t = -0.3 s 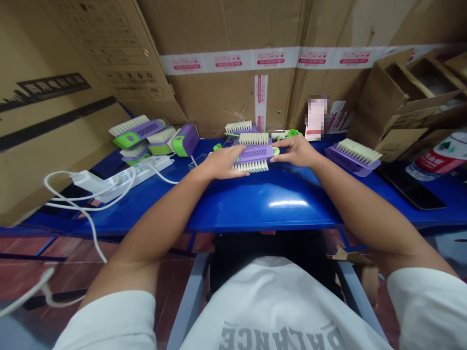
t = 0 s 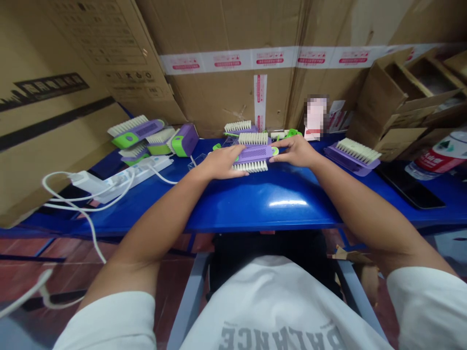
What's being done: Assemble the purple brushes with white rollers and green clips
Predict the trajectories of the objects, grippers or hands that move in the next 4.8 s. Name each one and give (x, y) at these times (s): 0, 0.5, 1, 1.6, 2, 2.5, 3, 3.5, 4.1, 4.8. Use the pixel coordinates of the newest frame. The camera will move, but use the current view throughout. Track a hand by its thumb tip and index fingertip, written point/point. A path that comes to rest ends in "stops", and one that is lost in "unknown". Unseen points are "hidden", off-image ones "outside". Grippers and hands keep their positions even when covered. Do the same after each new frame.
purple brush with white bristles: (250, 157) (250, 156) (250, 156) (250, 156) (250, 156) (250, 155) (249, 151) (248, 145) stops
white roller with green clip: (275, 151) (275, 152) (275, 151) (275, 150) (275, 149) (276, 148) (277, 144) (276, 142) (275, 140) (273, 143)
left hand: (246, 174)/(246, 148) (245, 174)/(245, 147) (246, 174)/(245, 148) (244, 173)/(245, 147) (245, 173)/(244, 146) (246, 173)/(245, 146) (245, 165)/(242, 141) (241, 157)/(241, 137) (239, 154)/(243, 134) (247, 162)/(241, 126)
right hand: (267, 164)/(264, 151) (267, 164)/(263, 151) (267, 164)/(264, 151) (267, 162)/(263, 150) (268, 161)/(266, 148) (269, 159)/(269, 150) (271, 154)/(268, 144) (269, 156)/(266, 140) (271, 152)/(266, 130) (269, 163)/(262, 126)

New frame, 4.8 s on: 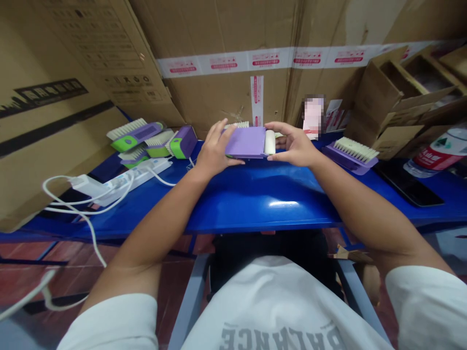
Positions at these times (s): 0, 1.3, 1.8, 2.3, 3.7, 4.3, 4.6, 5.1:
right hand: (267, 163)/(259, 127) (279, 166)/(265, 136) (278, 163)/(270, 128) (264, 161)/(261, 127) (262, 164)/(260, 131) (261, 164)/(262, 133) stops

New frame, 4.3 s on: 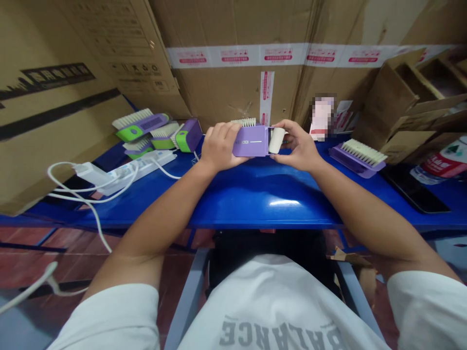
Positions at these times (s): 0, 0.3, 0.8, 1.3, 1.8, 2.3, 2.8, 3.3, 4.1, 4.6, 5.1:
left hand: (252, 157)/(241, 127) (250, 154)/(240, 124) (250, 154)/(241, 124) (252, 157)/(241, 126) (254, 157)/(242, 128) (253, 156)/(243, 128) (252, 157)/(243, 129) (252, 157)/(243, 129) (247, 152)/(242, 127) (246, 154)/(246, 128) (246, 157)/(249, 133)
right hand: (268, 161)/(270, 130) (266, 162)/(270, 128) (265, 162)/(272, 130) (268, 159)/(271, 130) (268, 160)/(270, 130) (269, 159)/(271, 131) (268, 160)/(271, 132) (269, 161)/(268, 133) (272, 143)/(267, 132) stops

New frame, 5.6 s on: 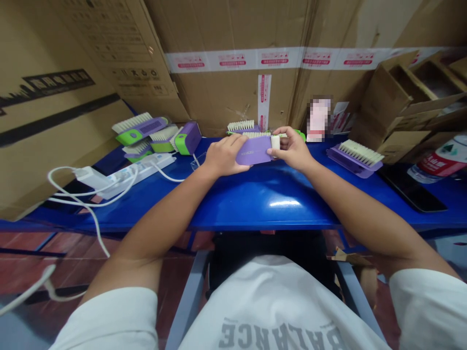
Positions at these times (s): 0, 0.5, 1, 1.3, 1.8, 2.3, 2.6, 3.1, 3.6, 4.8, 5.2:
left hand: (246, 165)/(247, 139) (244, 161)/(245, 136) (248, 159)/(247, 135) (247, 158)/(247, 136) (247, 153)/(246, 134) (246, 150)/(246, 133) (246, 150)/(247, 134) (244, 149)/(246, 134) (244, 149)/(247, 134) (246, 154)/(248, 138) (250, 165)/(249, 149)
right hand: (263, 153)/(273, 137) (269, 144)/(270, 133) (273, 136)/(268, 131) (271, 136)/(265, 136) (269, 150)/(262, 138) (270, 147)/(262, 136) (271, 148)/(263, 137) (272, 149)/(262, 137) (274, 147)/(263, 136) (270, 151)/(263, 142) (266, 153)/(264, 151)

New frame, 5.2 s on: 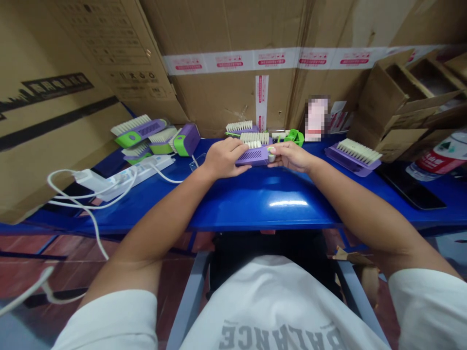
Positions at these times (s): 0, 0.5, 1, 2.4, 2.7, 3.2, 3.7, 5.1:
right hand: (265, 153)/(263, 151) (264, 156)/(261, 152) (263, 158)/(260, 151) (263, 158)/(263, 152) (263, 158)/(264, 153) (262, 157)/(263, 153) (265, 162)/(263, 154) (267, 164)/(264, 155)

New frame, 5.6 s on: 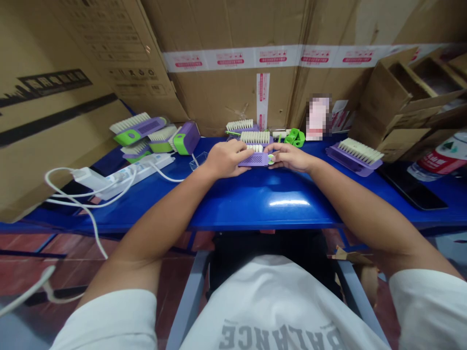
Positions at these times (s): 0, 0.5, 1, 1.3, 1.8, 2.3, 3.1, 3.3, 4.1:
purple brush with white bristles: (247, 157) (247, 157) (246, 157) (247, 157) (247, 157) (246, 156) (227, 127) (228, 127) (237, 141)
white roller with green clip: (271, 159) (270, 159) (269, 159) (270, 159) (270, 159) (269, 158) (239, 110) (240, 114) (259, 135)
clear plastic cover: hidden hidden hidden hidden hidden hidden (246, 152) (246, 152) (259, 166)
left hand: (249, 166)/(251, 153) (248, 165)/(250, 152) (248, 165)/(250, 152) (249, 165)/(250, 153) (248, 165)/(250, 153) (247, 164)/(249, 152) (234, 141)/(220, 112) (238, 145)/(223, 117) (241, 152)/(236, 128)
right hand: (267, 163)/(265, 154) (267, 162)/(264, 155) (267, 161)/(264, 155) (266, 162)/(264, 155) (266, 162)/(264, 155) (265, 160)/(262, 154) (262, 170)/(255, 154) (255, 168)/(250, 145) (268, 171)/(270, 170)

